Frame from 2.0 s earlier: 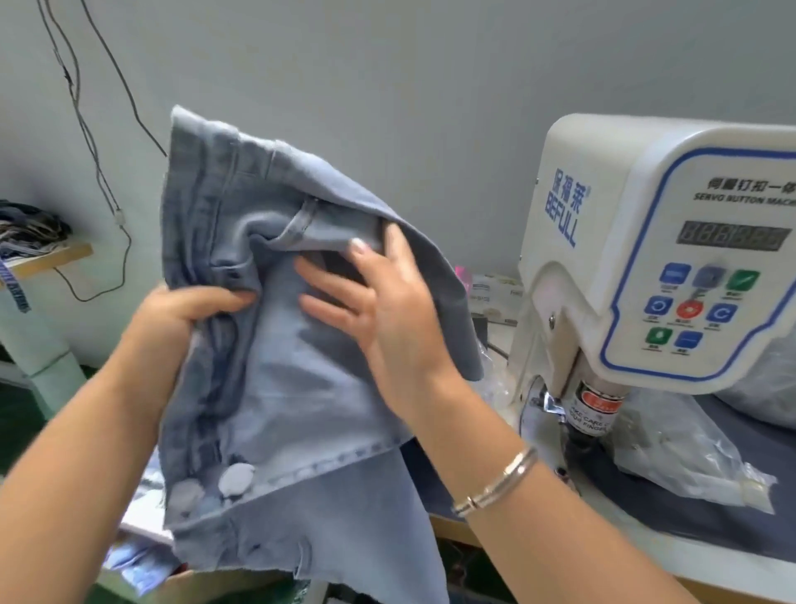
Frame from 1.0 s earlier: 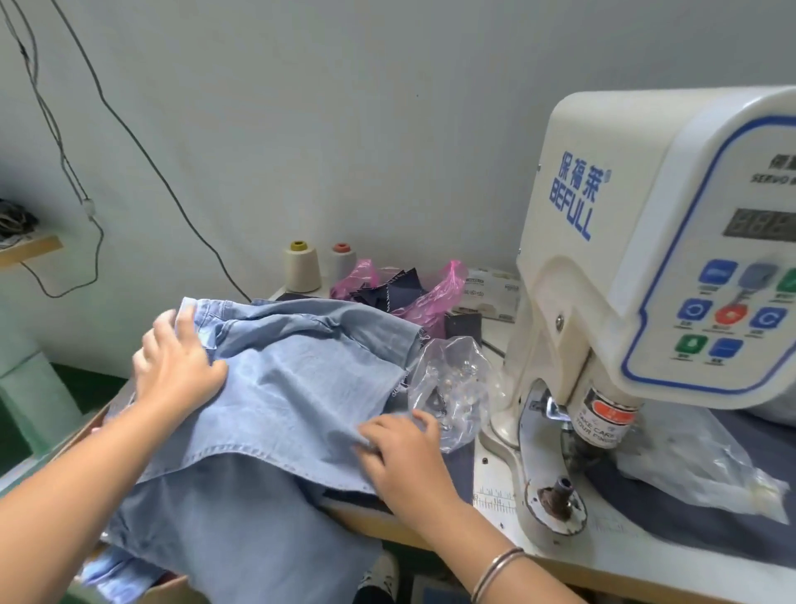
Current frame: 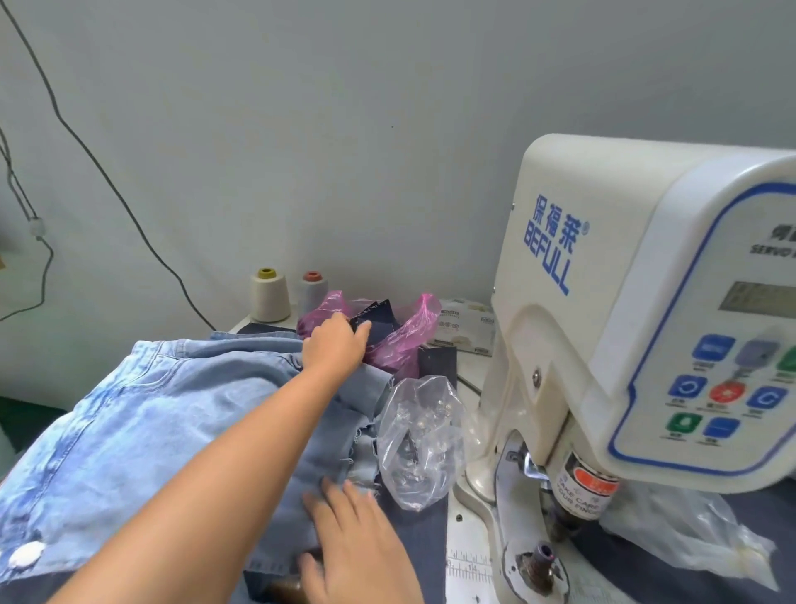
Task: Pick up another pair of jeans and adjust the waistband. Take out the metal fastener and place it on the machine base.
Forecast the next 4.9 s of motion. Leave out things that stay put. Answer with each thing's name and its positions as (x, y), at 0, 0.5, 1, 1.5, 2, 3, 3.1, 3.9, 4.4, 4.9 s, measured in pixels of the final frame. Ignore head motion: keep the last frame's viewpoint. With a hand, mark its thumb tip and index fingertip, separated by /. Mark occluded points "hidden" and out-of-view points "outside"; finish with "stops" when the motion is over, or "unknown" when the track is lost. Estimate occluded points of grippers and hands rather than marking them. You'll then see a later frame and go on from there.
navy fabric strip: (373, 319) (365, 324) (350, 257) (306, 389) (346, 444) (325, 509) (325, 502) (341, 527) stops
left hand: (363, 325)/(344, 329) (348, 326)/(341, 329) (321, 214)/(317, 221) (302, 306)/(304, 298) (339, 363)/(347, 347) (347, 460)/(356, 460) (324, 452)/(344, 455) (351, 445)/(380, 404) (341, 446)/(347, 429) (340, 448)/(346, 434)
right hand: outside/(298, 545) outside/(297, 536) (284, 603)/(294, 537) (379, 473)/(364, 449) (337, 506)/(312, 490) (320, 540)/(310, 491) (322, 562)/(302, 510) (366, 544)/(355, 518) (430, 460)/(418, 449) (432, 438)/(426, 425)

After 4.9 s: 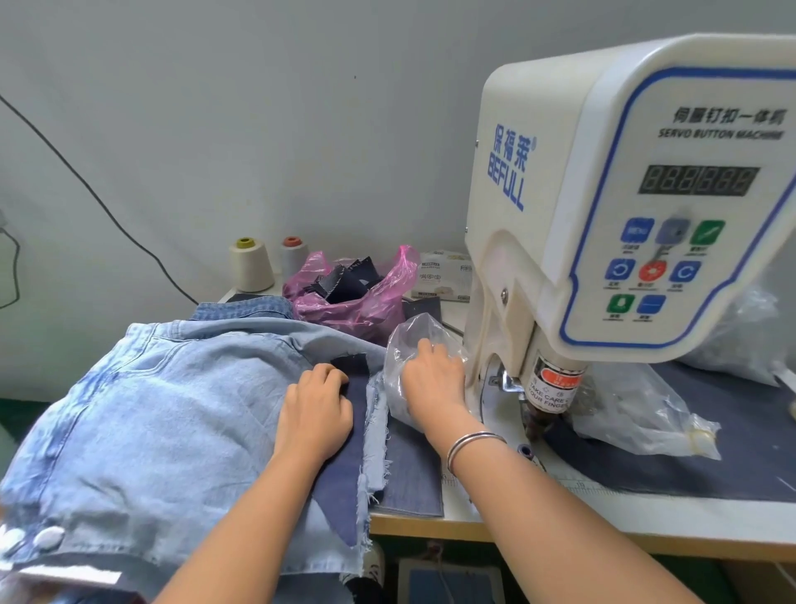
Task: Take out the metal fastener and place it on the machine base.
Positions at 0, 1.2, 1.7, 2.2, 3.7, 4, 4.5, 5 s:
small silver fastener: hidden hidden hidden hidden (406, 386) (507, 468) (526, 444) (524, 444)
right hand: (421, 377)/(416, 367) (406, 378)/(404, 379) (410, 402)/(409, 399) (423, 391)/(416, 384) (408, 381)/(405, 384) (496, 470)/(497, 475) (526, 445)/(527, 446) (523, 446)/(522, 441)

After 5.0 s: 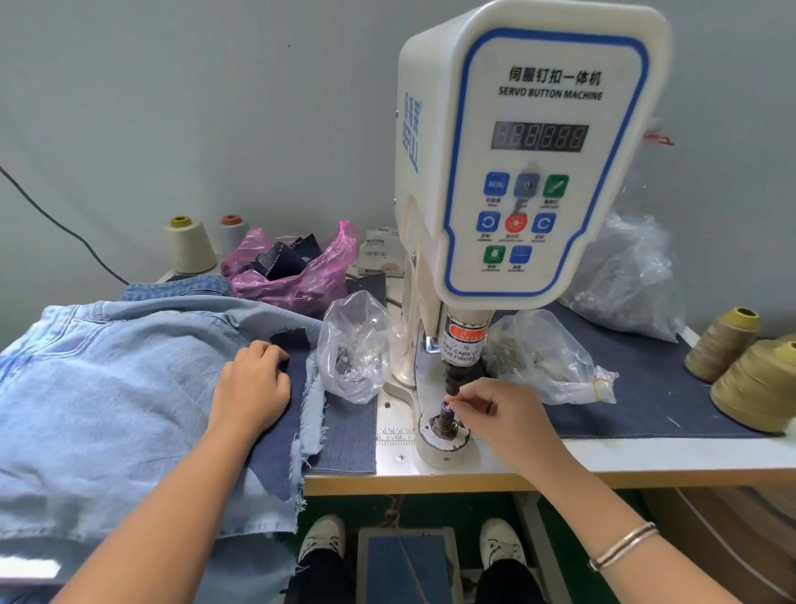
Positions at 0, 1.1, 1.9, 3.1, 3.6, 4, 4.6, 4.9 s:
light blue denim skort: (112, 436) (112, 436) (112, 436) (112, 436) (112, 436) (112, 436) (111, 423) (154, 463)
navy fabric strip: (282, 427) (281, 426) (280, 426) (280, 426) (281, 425) (281, 421) (273, 429) (270, 415)
brass rivet cap: hidden hidden (498, 370) (457, 395) (453, 395) hidden hidden hidden
left hand: (275, 373)/(280, 361) (274, 373)/(281, 362) (274, 372)/(280, 361) (275, 372)/(280, 361) (274, 372)/(279, 361) (281, 362)/(277, 343) (288, 373)/(310, 365) (283, 368)/(296, 374)
right hand: (446, 403)/(447, 399) (524, 372)/(527, 365) (492, 367)/(497, 370) (452, 395)/(444, 398) (462, 413)/(445, 398) (329, 464)/(309, 454) (270, 414)/(296, 416) (274, 413)/(297, 424)

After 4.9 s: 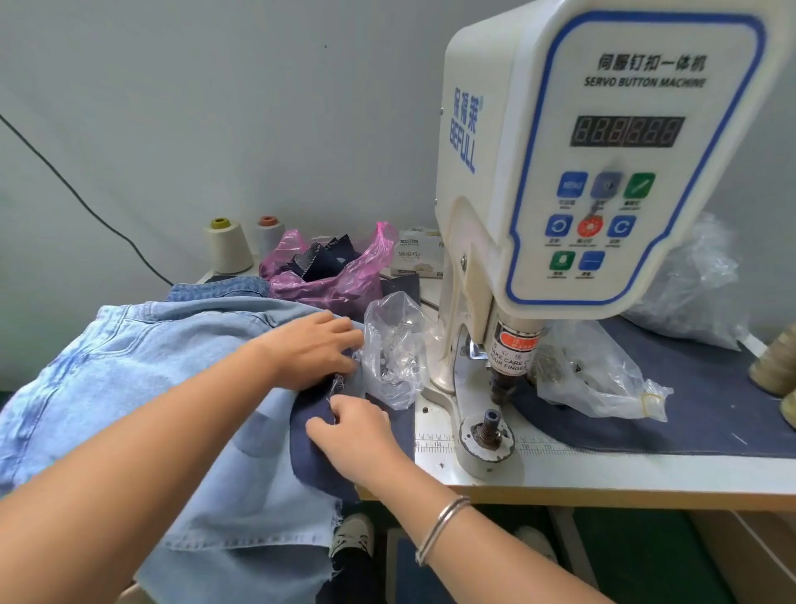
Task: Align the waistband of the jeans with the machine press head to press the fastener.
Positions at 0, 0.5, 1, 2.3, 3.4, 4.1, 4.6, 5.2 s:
light blue denim skort: (199, 461) (215, 452) (205, 449) (391, 527) (395, 532) (428, 560) (431, 567) (445, 553)
navy fabric strip: (310, 417) (321, 416) (321, 396) (446, 415) (452, 412) (501, 429) (509, 443) (523, 422)
left hand: (321, 370)/(333, 376) (290, 350)/(302, 347) (311, 334)/(330, 321) (384, 387)/(382, 367) (354, 389)/(367, 388) (421, 414)/(420, 409) (433, 415)/(416, 416) (446, 393)/(432, 410)
right hand: (314, 416)/(337, 428) (318, 431)/(328, 443) (303, 424)/(316, 446) (531, 461)/(568, 493) (567, 453)/(538, 434) (577, 439)/(556, 427) (589, 461)/(575, 439) (595, 430)/(581, 414)

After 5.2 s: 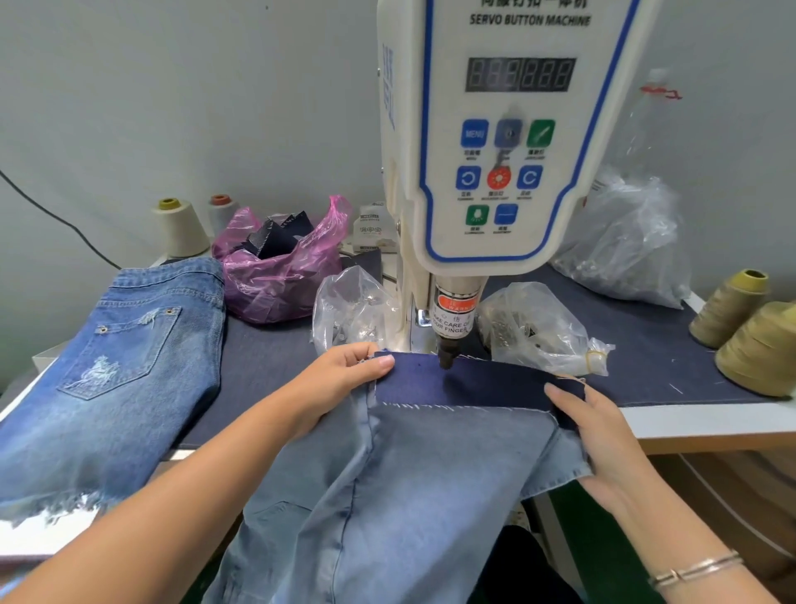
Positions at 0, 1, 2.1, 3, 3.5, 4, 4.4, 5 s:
light blue denim skort: (392, 511) (425, 512) (426, 516) (427, 516) (425, 513) (425, 513) (420, 515) (386, 506)
navy fabric strip: (473, 385) (504, 385) (508, 387) (507, 387) (507, 389) (506, 389) (504, 392) (450, 394)
brass rivet cap: hidden hidden hidden hidden hidden (444, 381) (441, 384) (372, 381)
left hand: (397, 361)/(383, 379) (423, 377)/(418, 389) (428, 380)/(419, 391) (426, 381)/(422, 387) (424, 383)/(426, 386) (423, 384)/(426, 388) (426, 385)/(426, 391) (364, 380)/(382, 375)
right hand: (541, 388)/(530, 375) (570, 391)/(563, 374) (572, 396)/(574, 389) (570, 395)/(567, 391) (565, 397)/(573, 387) (566, 395)/(570, 383) (567, 397)/(561, 378) (550, 384)/(537, 371)

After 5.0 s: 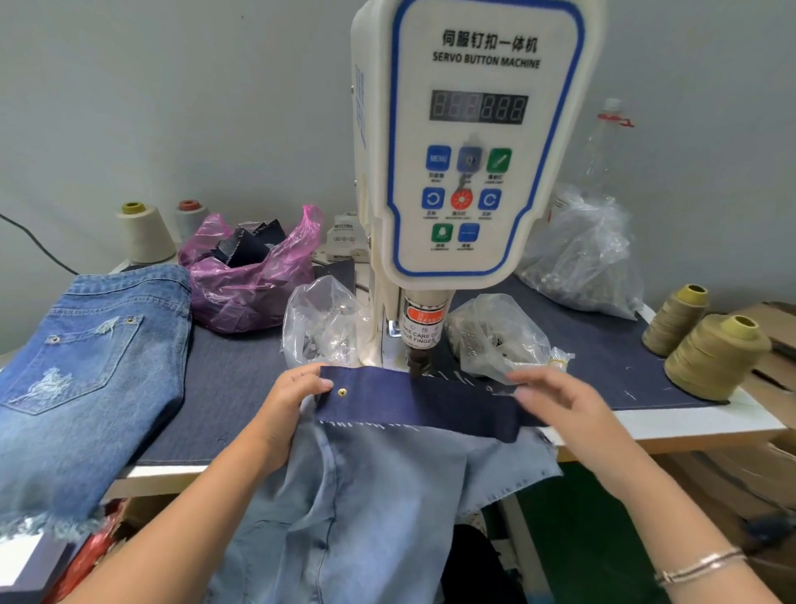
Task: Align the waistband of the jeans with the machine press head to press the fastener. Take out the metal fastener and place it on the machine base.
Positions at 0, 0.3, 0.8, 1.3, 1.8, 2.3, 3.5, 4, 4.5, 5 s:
light blue denim skort: (354, 517) (350, 523) (357, 536) (363, 540) (362, 544) (358, 544) (355, 537) (366, 540) (376, 546) (376, 546)
navy fabric strip: (419, 403) (415, 414) (421, 448) (424, 448) (412, 460) (408, 464) (423, 474) (432, 474) stops
brass rivet cap: (342, 391) (322, 407) (335, 436) (339, 434) (341, 435) (340, 434) (379, 433) (395, 426) (403, 427) (388, 423)
brass rivet cap: hidden hidden hidden (478, 328) (420, 379) stops
left hand: (334, 390)/(353, 385) (322, 400)/(321, 403) (336, 425)/(319, 426) (339, 422)/(326, 427) (340, 423)/(326, 429) (340, 420)/(327, 427) (394, 383)/(382, 410) (408, 376)/(411, 382) (412, 382)/(422, 384) (400, 377)/(406, 376)
right hand: (514, 392)/(502, 380) (510, 334)/(507, 334) (505, 340)/(504, 345) (475, 323)/(478, 333) (415, 382)/(416, 390) (415, 379)/(415, 387) (412, 380)/(404, 386) stops

